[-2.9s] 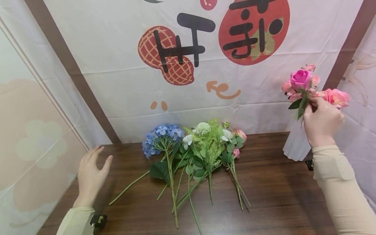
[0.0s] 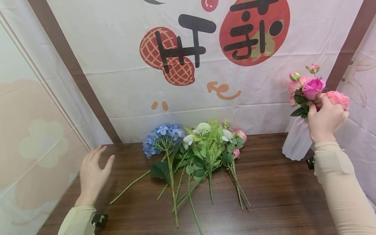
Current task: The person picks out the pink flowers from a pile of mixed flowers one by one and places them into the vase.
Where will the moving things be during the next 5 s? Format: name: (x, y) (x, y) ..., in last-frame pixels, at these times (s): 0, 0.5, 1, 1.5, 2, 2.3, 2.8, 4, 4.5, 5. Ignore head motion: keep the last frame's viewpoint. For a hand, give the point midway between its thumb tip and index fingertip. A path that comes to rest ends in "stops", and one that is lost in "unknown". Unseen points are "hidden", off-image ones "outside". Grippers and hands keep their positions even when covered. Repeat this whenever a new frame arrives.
light pink rose: hidden hidden hidden hidden hidden hidden (227, 135) (227, 139) (225, 125) (213, 114)
left hand: (102, 151) (115, 146) (146, 133) (178, 131) (211, 144) (215, 146) (212, 147) (216, 150) (215, 136) (205, 125)
right hand: (305, 101) (304, 98) (313, 98) (275, 110) (253, 120) (251, 122) (253, 122) (254, 121) (247, 122) (234, 120)

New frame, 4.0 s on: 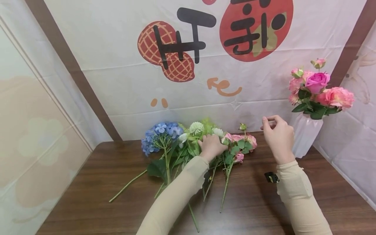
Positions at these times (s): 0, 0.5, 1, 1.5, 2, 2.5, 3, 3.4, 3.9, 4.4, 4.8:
light pink rose: (228, 137) (225, 123) (213, 112) (189, 107) (188, 109) (189, 109) (193, 111) (197, 110) (198, 109) (208, 103) (211, 103)
left hand: (216, 147) (215, 134) (205, 122) (191, 112) (191, 112) (192, 112) (196, 115) (199, 114) (200, 117) (183, 124) (168, 125)
right hand: (256, 118) (248, 120) (235, 117) (221, 119) (212, 122) (212, 123) (211, 125) (214, 127) (213, 127) (220, 124) (224, 123)

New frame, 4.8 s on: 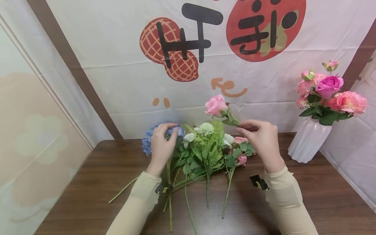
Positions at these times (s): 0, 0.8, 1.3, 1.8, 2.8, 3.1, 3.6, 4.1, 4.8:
light pink rose: (216, 105) (235, 96) (249, 85) (268, 73) (323, 53) (326, 58) (321, 65) (320, 66) (312, 80)
left hand: (170, 127) (152, 133) (138, 139) (130, 144) (120, 145) (120, 145) stops
right hand: (229, 127) (252, 111) (269, 97) (286, 89) (318, 82) (319, 85) (317, 90) (316, 93) (315, 104)

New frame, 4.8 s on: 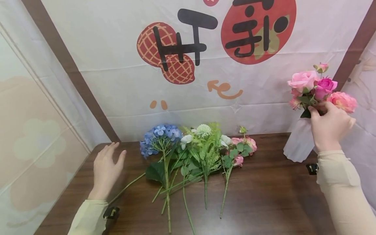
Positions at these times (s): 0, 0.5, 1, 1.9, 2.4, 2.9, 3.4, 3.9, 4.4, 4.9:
left hand: (115, 148) (114, 148) (113, 148) (102, 155) (93, 156) (91, 157) (101, 152) (131, 142) (156, 133) (178, 134)
right hand: (307, 104) (307, 100) (302, 90) (306, 100) (306, 102) (305, 101) (303, 98) (294, 105) (259, 115) (254, 119)

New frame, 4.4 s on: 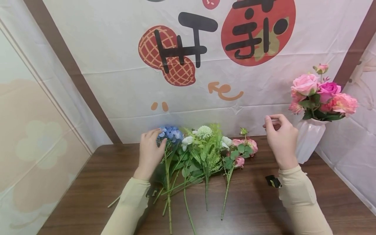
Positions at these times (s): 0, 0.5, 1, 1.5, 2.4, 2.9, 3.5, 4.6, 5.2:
coral pink peony stem with bud: (244, 147) (244, 147) (244, 147) (244, 147) (246, 147) (247, 148) (245, 144) (232, 118) (220, 105)
left hand: (157, 134) (179, 135) (205, 140) (225, 145) (228, 152) (228, 153) (230, 149) (223, 125) (213, 116)
right hand: (260, 116) (254, 120) (259, 120) (254, 122) (254, 123) (254, 123) (255, 123) (248, 125) (232, 118)

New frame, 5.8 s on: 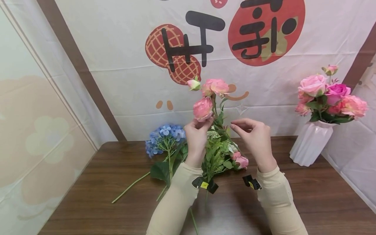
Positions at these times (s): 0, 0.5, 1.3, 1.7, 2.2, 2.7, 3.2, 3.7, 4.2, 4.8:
coral pink peony stem with bud: (210, 101) (204, 107) (207, 108) (216, 101) (242, 86) (274, 69) (309, 47) (349, 42) (361, 47) (369, 57)
left hand: (204, 115) (200, 119) (204, 121) (192, 122) (165, 126) (142, 131) (136, 136) (126, 140) (117, 142) (112, 142)
right hand: (223, 123) (213, 129) (214, 128) (225, 123) (250, 109) (280, 95) (306, 80) (335, 69) (346, 75) (353, 82)

